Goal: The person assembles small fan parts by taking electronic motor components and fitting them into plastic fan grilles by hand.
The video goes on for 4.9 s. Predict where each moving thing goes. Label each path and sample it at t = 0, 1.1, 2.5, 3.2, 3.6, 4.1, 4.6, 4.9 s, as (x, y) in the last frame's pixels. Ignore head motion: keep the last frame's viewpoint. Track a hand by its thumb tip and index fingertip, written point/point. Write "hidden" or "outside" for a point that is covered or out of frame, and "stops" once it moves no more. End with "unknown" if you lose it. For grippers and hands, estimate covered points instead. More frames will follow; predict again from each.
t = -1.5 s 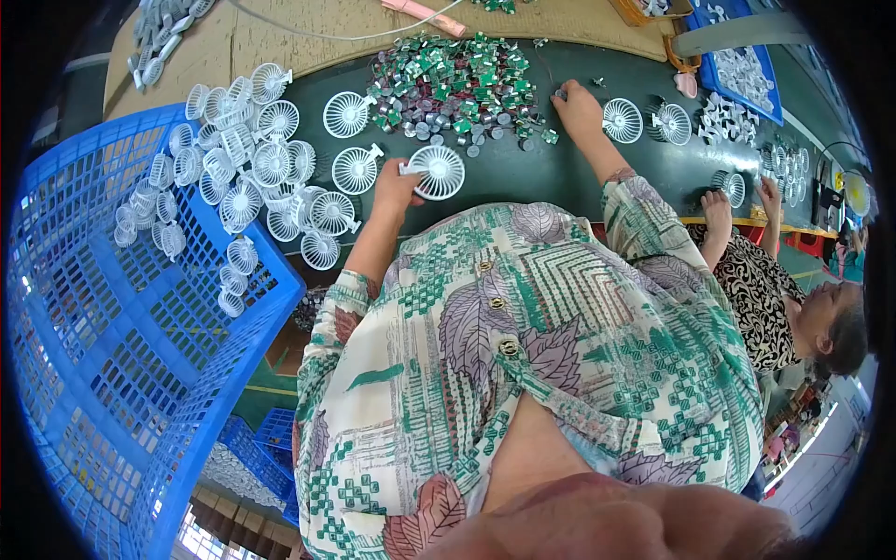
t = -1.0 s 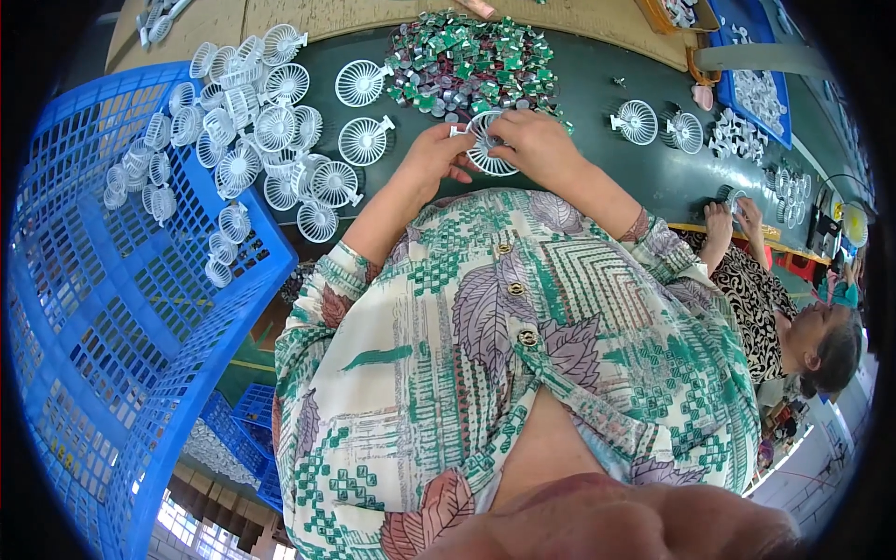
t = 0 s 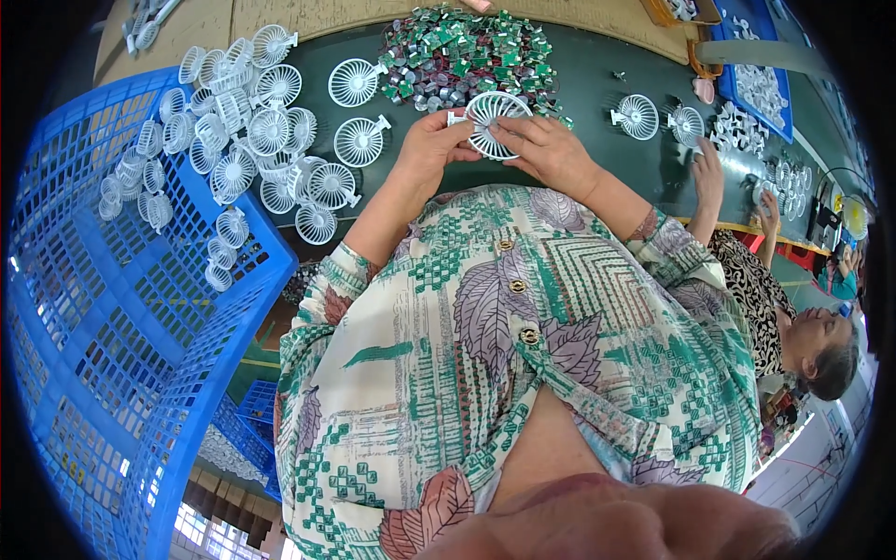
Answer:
white fan grille: (498, 125) (611, 75) stops
white fan grille: (354, 83) (353, 79) (452, 171) (464, 142) (469, 137) (471, 136) (473, 129) (544, 78)
small motor with green circuit board: hidden (556, 100) (567, 107) (502, 126) (464, 137) (471, 137) (468, 132) (540, 81)
left hand: (471, 125)/(480, 121) (336, 91)/(323, 77) (424, 163)/(428, 139) (445, 141)/(449, 137) (453, 136)/(458, 134) (449, 133)/(459, 136) (446, 124)/(455, 126) (394, 123)/(384, 107)
right hand: (512, 165)/(495, 134) (555, 90)/(553, 94) (567, 111)/(573, 105) (510, 137)/(509, 119) (482, 152)/(470, 136) (485, 153)/(472, 135) (493, 166)/(468, 138) (541, 118)/(544, 87)

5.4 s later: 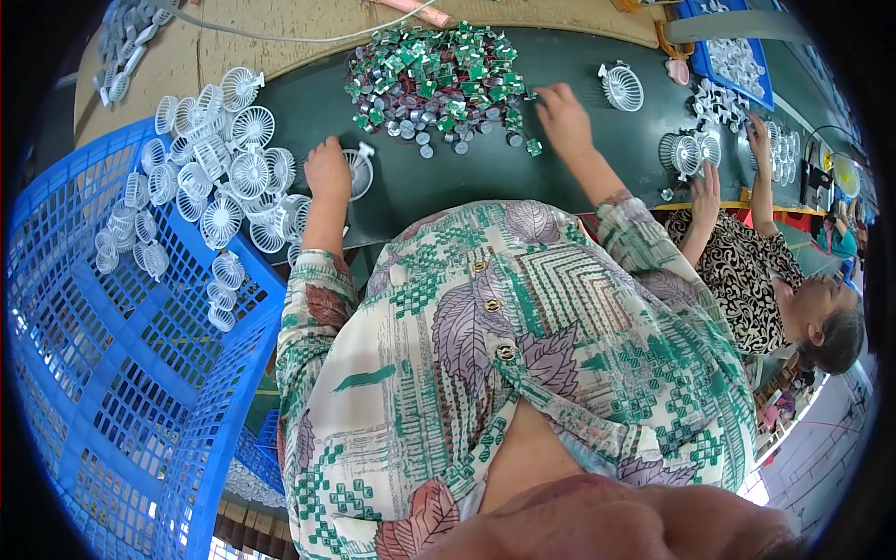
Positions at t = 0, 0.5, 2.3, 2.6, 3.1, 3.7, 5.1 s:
white fan grille: (353, 174) (417, 205) (429, 160) (433, 163) (426, 157) (433, 163) (574, 115)
small motor with green circuit board: (532, 95) (541, 109) (440, 147) (446, 152) (440, 146) (448, 146) (581, 111)
left hand: (335, 155)/(333, 146) (406, 184)/(410, 174) (438, 164)/(433, 146) (436, 164)/(437, 156) (429, 161)/(431, 145) (438, 164)/(437, 139) (367, 206)/(368, 202)
right hand: (539, 109)/(538, 94) (573, 115)/(576, 112) (457, 161)/(441, 144) (462, 167)/(445, 139) (470, 179)/(443, 155) (477, 172)/(445, 158) (586, 118)/(581, 119)

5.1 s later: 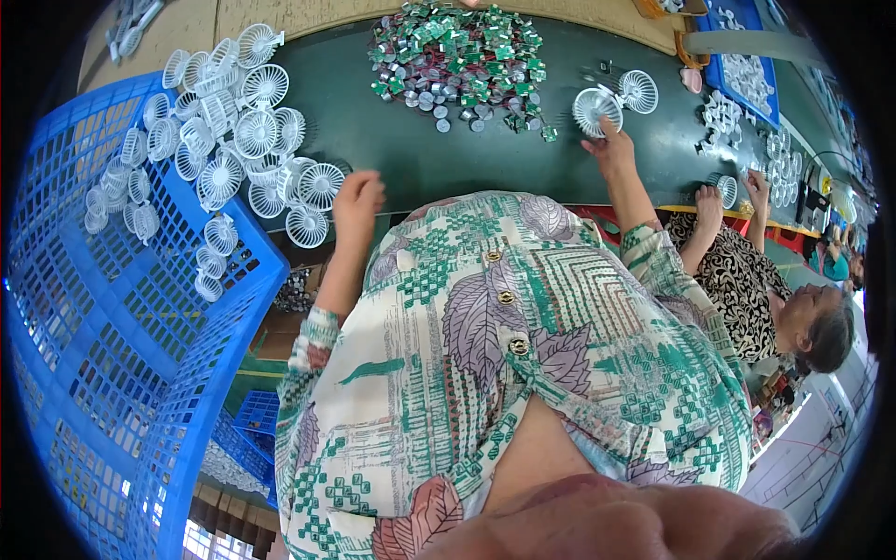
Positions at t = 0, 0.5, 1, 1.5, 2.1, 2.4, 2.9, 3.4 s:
white fan grille: (321, 186) (321, 186) (321, 186) (339, 139) (373, 89) stops
white fan grille: (294, 179) (294, 179) (294, 179) (325, 136) (338, 78) (338, 78) (352, 65) (396, 150)
small motor with green circuit board: hidden hidden hidden hidden hidden hidden (547, 87) (560, 115)
left hand: (377, 182)/(378, 177) (324, 208)/(330, 210) (314, 227)/(312, 225) (366, 133)/(356, 128) (363, 108)/(360, 113) (349, 116)/(335, 108) (338, 78)/(335, 56) (390, 153)/(387, 136)
right hand: (602, 118)/(597, 119) (544, 127)/(556, 118) (530, 107)/(557, 90) (517, 63)/(527, 42) (533, 70)/(526, 42) (567, 69)/(559, 51) (549, 97)/(550, 81) (559, 115)/(570, 116)

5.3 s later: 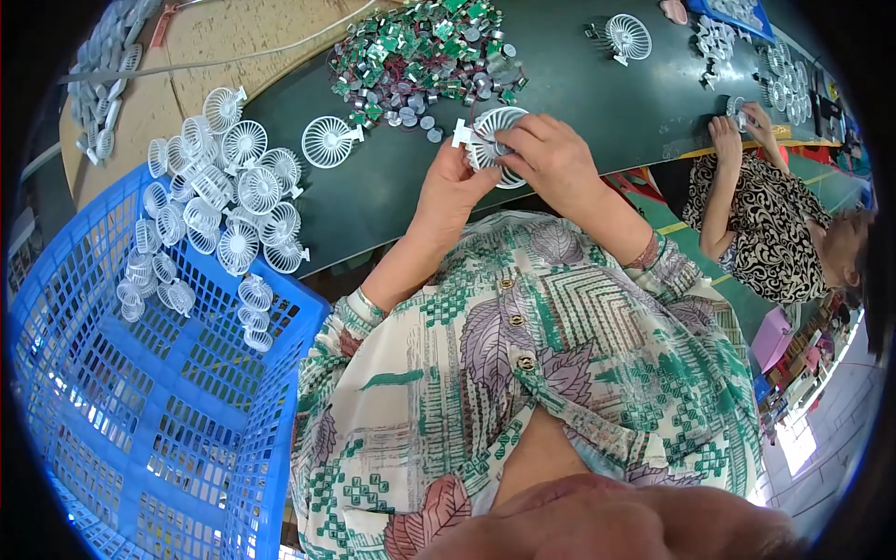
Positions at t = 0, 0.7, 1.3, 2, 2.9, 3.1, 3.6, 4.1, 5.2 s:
white fan grille: (328, 141) (328, 141) (328, 141) (328, 141) (334, 153) (335, 165) (418, 183) (415, 183) (458, 179)
white fan grille: (500, 146) (492, 153) (511, 169) (523, 185) (631, 70) (631, 70) (631, 70) (628, 69) (733, 122)
small motor with green circuit board: (501, 144) (489, 150) (508, 164) (521, 179) hidden hidden hidden hidden hidden
small motor with green circuit board: hidden hidden hidden hidden (507, 89) (509, 91) (544, 86) (559, 105) (563, 99)
left hand: (500, 172)/(489, 137) (486, 154)/(481, 136) (506, 174)/(498, 152) (518, 185)/(512, 164) (327, 151)/(305, 132) (324, 162)/(305, 156) (408, 187)/(400, 182) (404, 187)/(398, 183) (448, 177)/(446, 164)
right hand: (509, 161)/(507, 141) (520, 164)/(524, 125) (515, 171)/(520, 160) (530, 183)/(540, 177) (505, 87)/(512, 84) (515, 83)/(512, 85) (553, 91)/(558, 83) (605, 92)/(617, 72) (563, 106)/(565, 95)

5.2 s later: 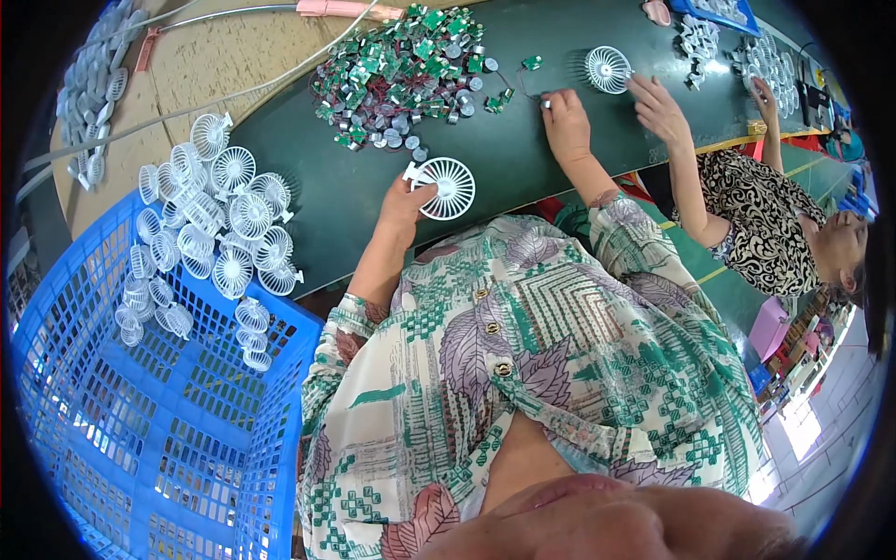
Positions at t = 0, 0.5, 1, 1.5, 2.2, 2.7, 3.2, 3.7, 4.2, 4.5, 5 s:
white fan grille: (444, 188) (469, 173) (471, 175) (470, 163) (599, 77) stops
white fan grille: (270, 195) (270, 195) (270, 195) (270, 195) (271, 197) (282, 171) (299, 167) (310, 178) (339, 168) (368, 176) (364, 195)
white fan grille: hidden hidden hidden hidden hidden hidden hidden (312, 209) (302, 250) stops
small motor with green circuit board: (546, 102) (532, 108) (471, 172) (469, 162) hidden hidden hidden hidden hidden hidden hidden
small motor with green circuit board: hidden hidden hidden hidden hidden hidden (505, 109) (455, 83) (403, 89) (385, 150) (388, 155)
left hand: (436, 186)/(432, 173) (454, 183)/(460, 163) (463, 189)/(465, 170) (458, 175)/(460, 157) (297, 203)/(279, 188) (324, 179)/(312, 161) (290, 143)/(296, 133) (302, 185)/(287, 175) (330, 168)/(321, 161) (375, 169)/(377, 160) (368, 181)/(370, 162)
right hand: (545, 109)/(546, 98) (531, 117)/(536, 105) (483, 186)/(473, 171) (492, 203)/(471, 174) (536, 76)/(542, 58) (522, 57)/(531, 50) (510, 121)/(510, 103) (463, 70)/(450, 79) (406, 97)/(402, 90) (400, 164)/(394, 147) (408, 171)/(379, 151)

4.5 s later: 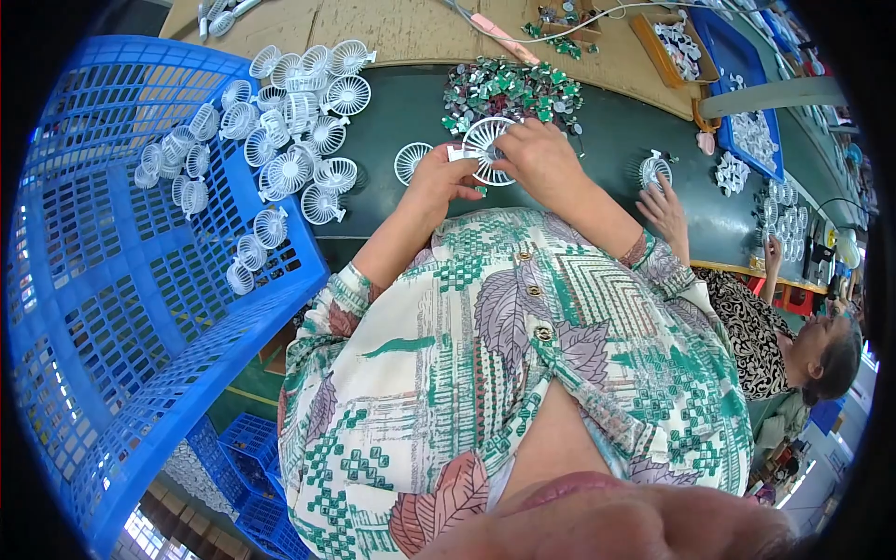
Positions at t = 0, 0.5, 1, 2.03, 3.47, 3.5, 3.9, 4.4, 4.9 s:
white fan grille: (493, 150) (499, 152) (543, 131) (639, 172) stops
white fan grille: (414, 164) (414, 164) (415, 171) (416, 178) (497, 172) (501, 173) (502, 164) (498, 159) (634, 164)
small motor with green circuit board: (497, 148) (503, 150) (544, 130) hidden hidden hidden hidden hidden hidden
small motor with green circuit board: hidden hidden hidden (573, 143) (555, 129) (547, 131) (501, 164) (498, 162) (635, 166)
left hand: (477, 161)/(479, 156) (484, 156)/(485, 148) (445, 140)/(447, 138) (406, 185)/(389, 174) (472, 183)/(486, 163) (475, 182)/(490, 164) (480, 172)/(494, 161) (473, 163)/(488, 157) (321, 181)/(308, 170)
right hand: (501, 165)/(505, 150) (510, 171)/(499, 143) (548, 167)/(550, 140) (573, 149)/(581, 148) (555, 139)/(558, 133) (550, 136)/(554, 129) (512, 178)/(504, 163) (515, 197)/(499, 169) (620, 177)/(631, 165)

